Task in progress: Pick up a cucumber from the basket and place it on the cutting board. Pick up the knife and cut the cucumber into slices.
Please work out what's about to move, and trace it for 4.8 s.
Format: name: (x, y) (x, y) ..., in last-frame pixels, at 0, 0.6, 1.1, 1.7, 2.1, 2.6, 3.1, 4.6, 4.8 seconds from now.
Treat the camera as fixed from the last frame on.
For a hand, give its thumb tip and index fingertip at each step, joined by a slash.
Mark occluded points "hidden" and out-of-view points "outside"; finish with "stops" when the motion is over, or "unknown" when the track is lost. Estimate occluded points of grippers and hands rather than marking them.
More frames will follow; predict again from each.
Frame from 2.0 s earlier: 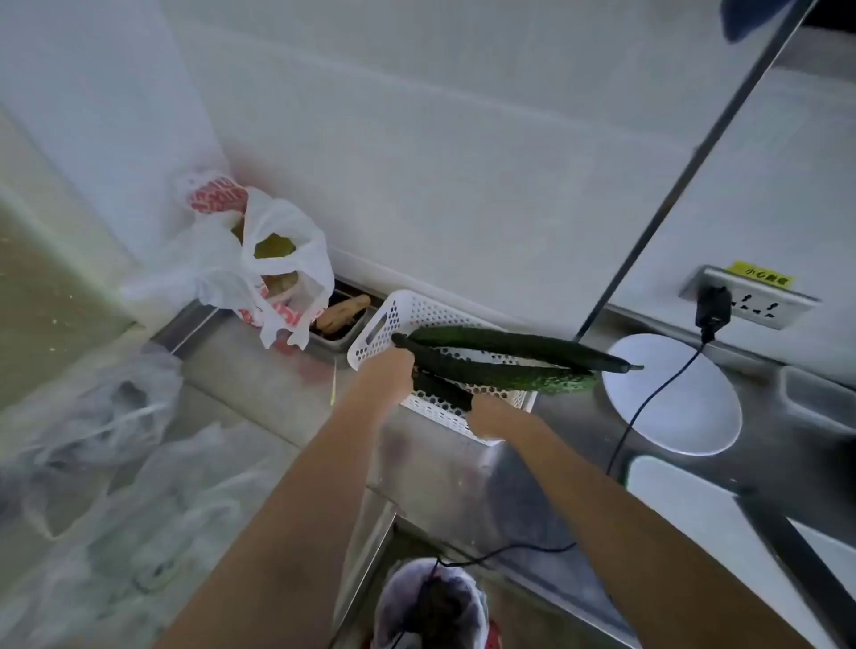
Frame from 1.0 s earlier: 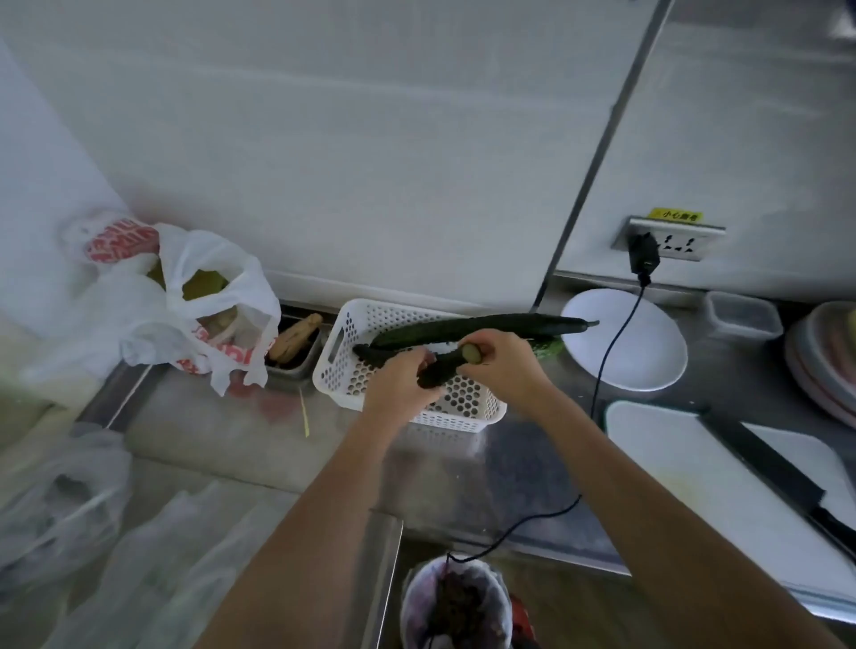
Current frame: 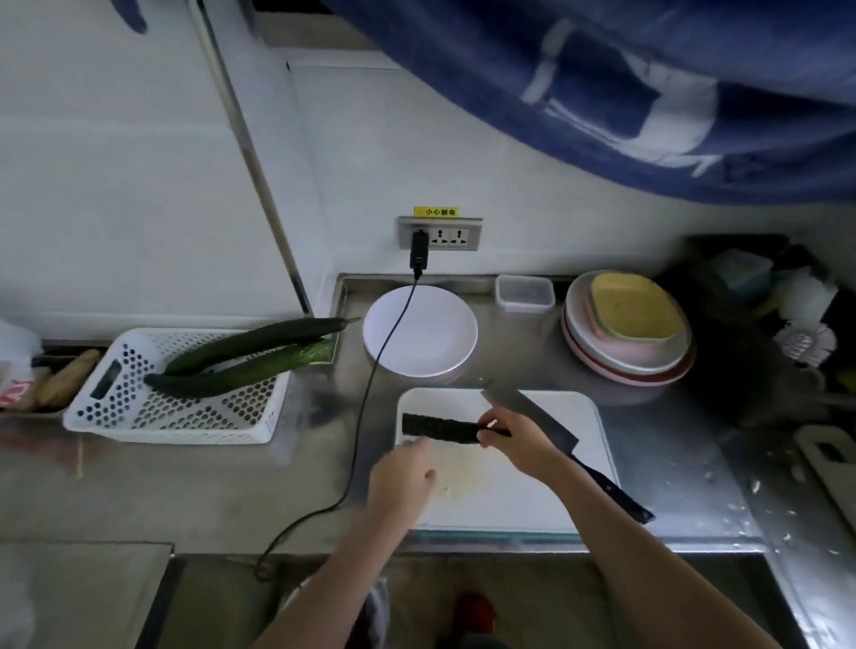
short cucumber piece: (445, 430) (490, 450) (488, 433) (491, 439) (491, 439) (472, 448) (479, 447) (440, 443) (442, 441)
black-handled kitchen knife: (568, 448) (546, 445) (550, 426) (507, 433) (505, 440) (537, 434) (518, 435) (501, 443) (499, 444)
left hand: (434, 469)/(429, 456) (460, 473)/(475, 446) (469, 439)/(484, 412) (481, 443)/(490, 429) (482, 445)/(490, 433) (471, 422)/(454, 408) (465, 429)/(451, 408) (465, 465)/(494, 452) (474, 459)/(501, 449)
right hand: (478, 433)/(479, 434) (564, 439)/(574, 426) (577, 444)/(573, 431) (534, 458)/(535, 455) (536, 473)/(532, 464) (558, 455)/(557, 451) (539, 454)/(543, 461) (535, 459)/(538, 458) (537, 466)/(542, 464)

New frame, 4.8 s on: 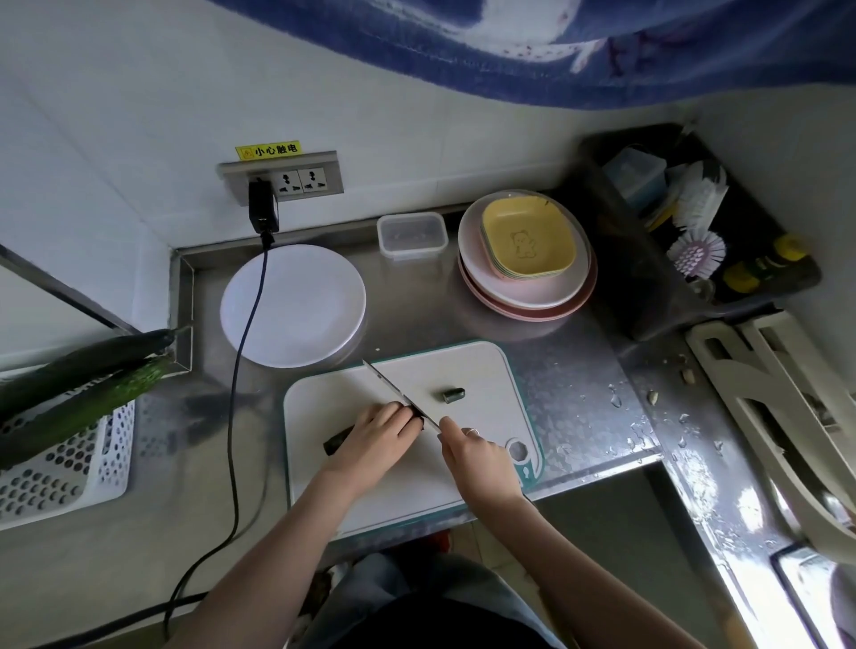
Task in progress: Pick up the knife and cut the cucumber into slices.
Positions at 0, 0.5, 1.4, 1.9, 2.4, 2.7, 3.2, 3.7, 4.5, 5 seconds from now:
black-handled kitchen knife: (415, 408) (419, 410) (424, 406) (413, 407) (415, 412) (414, 411) (414, 412) (431, 404) (406, 413) (434, 400)
left hand: (381, 447)/(408, 430) (370, 461)/(403, 433) (375, 454)/(406, 431) (380, 454)/(410, 428) (386, 448)/(409, 428) (376, 457)/(404, 432) (376, 454)/(405, 428) (378, 445)/(402, 428) stops
right hand: (448, 441)/(452, 438) (460, 443)/(455, 440) (450, 434)/(454, 438) (443, 447)/(442, 441) (448, 459)/(439, 448) (449, 459)/(439, 447) (453, 466)/(442, 454) (448, 440)/(453, 446) (450, 471)/(436, 448) (457, 441)/(455, 441)

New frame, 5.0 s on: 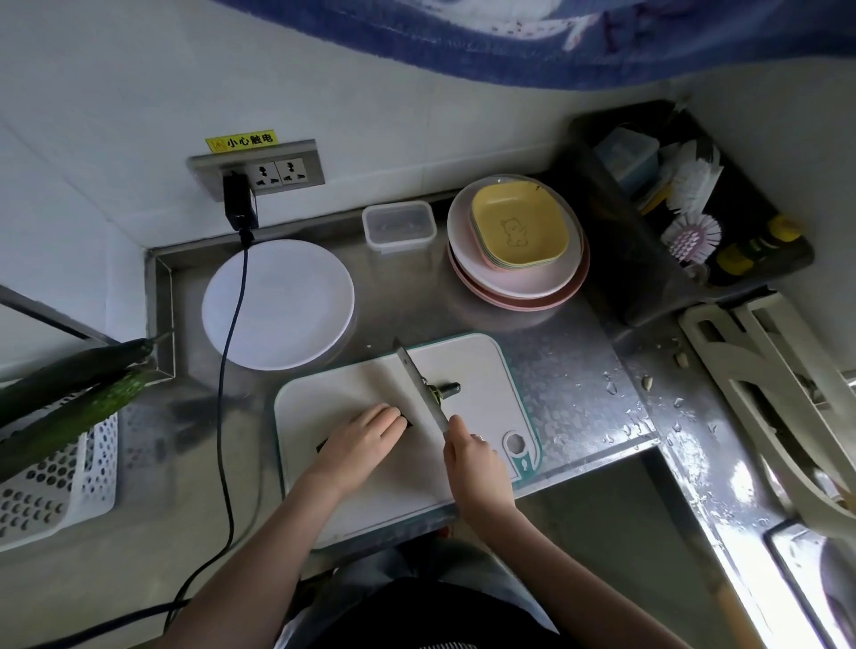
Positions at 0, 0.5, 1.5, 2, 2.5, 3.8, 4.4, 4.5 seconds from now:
black-handled kitchen knife: (429, 397) (402, 409) (405, 407) (397, 413) (426, 401) (405, 410) (393, 410) (392, 409)
left hand: (370, 441)/(393, 428) (372, 447)/(398, 425) (370, 437)/(397, 419) (355, 450)/(392, 424) (371, 430)/(387, 431) (361, 433)/(381, 428) (364, 425)/(381, 422) (364, 425)/(382, 422)
right hand: (454, 438)/(452, 438) (431, 449)/(432, 445) (433, 444)/(437, 443) (441, 458)/(433, 448) (461, 445)/(457, 441) (437, 443)/(435, 438) (424, 438)/(429, 437) (422, 437)/(427, 436)

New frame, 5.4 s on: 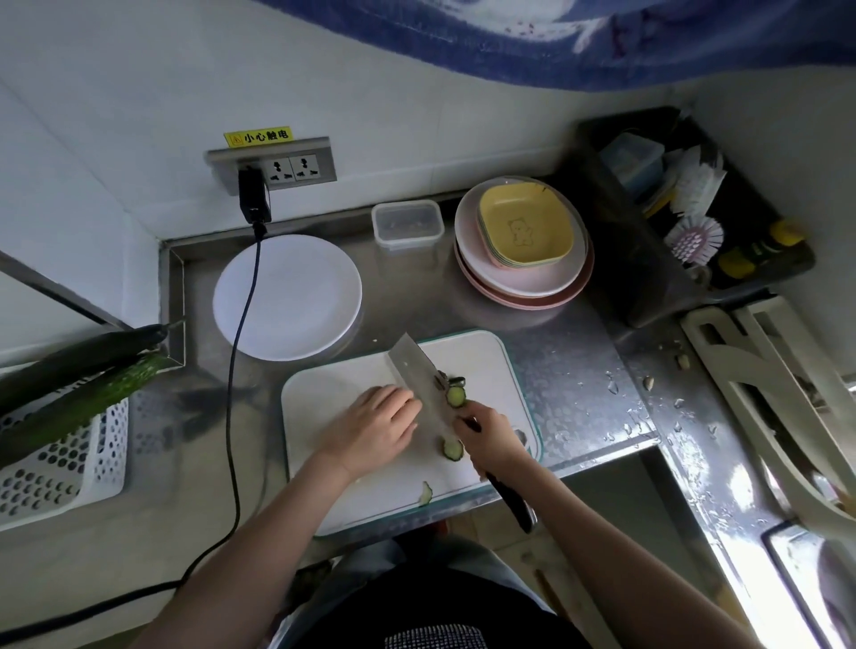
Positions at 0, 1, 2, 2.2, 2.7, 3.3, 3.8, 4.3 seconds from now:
black-handled kitchen knife: (440, 399) (468, 419) (490, 415) (492, 417) (484, 417) (481, 409) (502, 401) (499, 417)
round cucumber slices: (456, 396) (449, 402) (446, 395) (446, 395) (446, 395) (446, 395) (448, 397) (442, 385)
left hand: (410, 418)/(412, 407) (460, 408)/(444, 404) (435, 459)/(415, 431) (426, 457)/(425, 438) (428, 366)/(461, 377) (418, 342)/(462, 357) (449, 397)/(451, 382) (452, 434)/(439, 405)
right hand: (458, 418)/(456, 427) (480, 423)/(485, 422) (504, 434)/(505, 446) (504, 436)/(506, 449) (493, 429)/(499, 438) (493, 422)/(499, 432) (509, 417)/(512, 426) (506, 432)/(512, 442)

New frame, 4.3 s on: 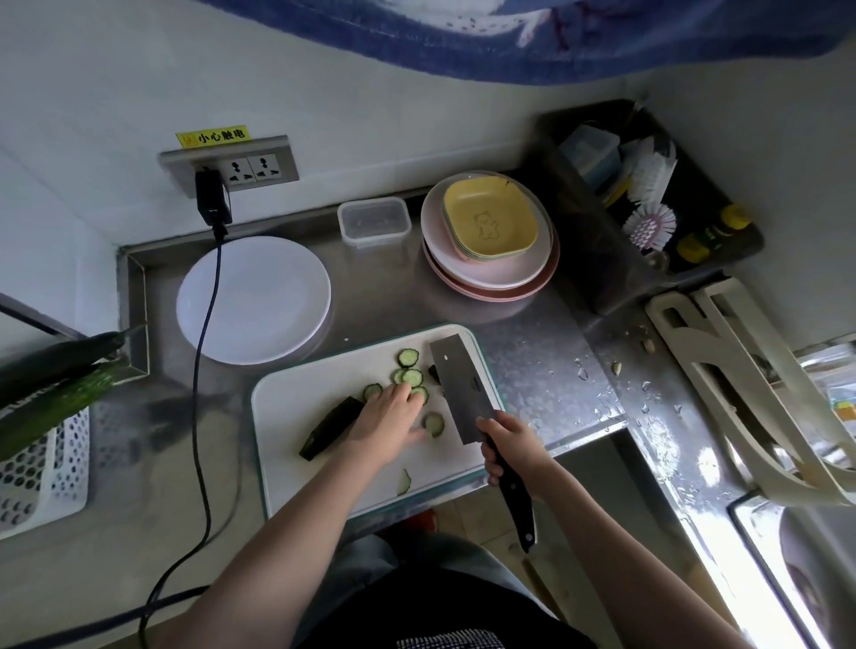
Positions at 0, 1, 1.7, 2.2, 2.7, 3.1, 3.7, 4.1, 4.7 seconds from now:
short cucumber piece: (330, 427) (354, 413) (353, 409) (348, 412) (352, 411) (357, 416) (347, 412) stops
black-handled kitchen knife: (471, 408) (365, 412) (364, 413) (362, 418) (365, 417) (376, 404) (358, 418) (361, 418) (363, 412)
left hand: (427, 428)/(412, 400) (328, 455)/(352, 425) (330, 452)/(354, 418) (337, 434)/(353, 415) (334, 434)/(352, 420) (331, 444)/(354, 415) (326, 444)/(343, 424) (326, 445)/(345, 427) (328, 443)/(348, 420)
right hand: (478, 422)/(484, 432) (402, 449)/(400, 442) (408, 457)/(399, 445) (412, 462)/(401, 450) (416, 467)/(399, 452) (412, 451)/(407, 444) (409, 462)/(396, 451) (416, 463)/(396, 449) (392, 443)/(398, 446)

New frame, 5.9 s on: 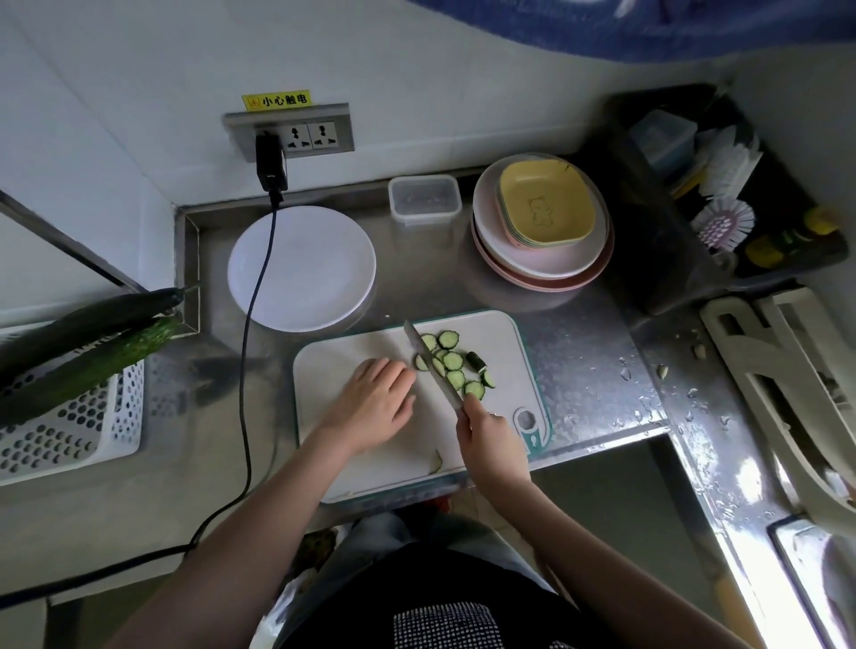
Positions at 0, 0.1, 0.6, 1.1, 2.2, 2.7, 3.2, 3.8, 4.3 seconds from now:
short cucumber piece: hidden hidden hidden hidden hidden (381, 397) (362, 403) (380, 395) (373, 389)
black-handled kitchen knife: (441, 377) (446, 377) (466, 384) (485, 401) (484, 403) (433, 363) (484, 376) (403, 387) (385, 387)
left hand: (408, 393)/(404, 383) (417, 378)/(419, 363) (426, 360)/(433, 365) (462, 375)/(463, 342) (444, 369)/(440, 352) (383, 399)/(368, 388) (414, 441)/(413, 435) (360, 422)/(376, 408) (364, 413)/(384, 395)
right hand: (463, 409)/(468, 416) (471, 405)/(475, 409) (499, 427)/(499, 400) (524, 439)/(521, 407) (529, 447)/(526, 414) (471, 403)/(472, 399) (500, 412)/(503, 418) (431, 423)/(435, 417) (440, 447)/(418, 416)

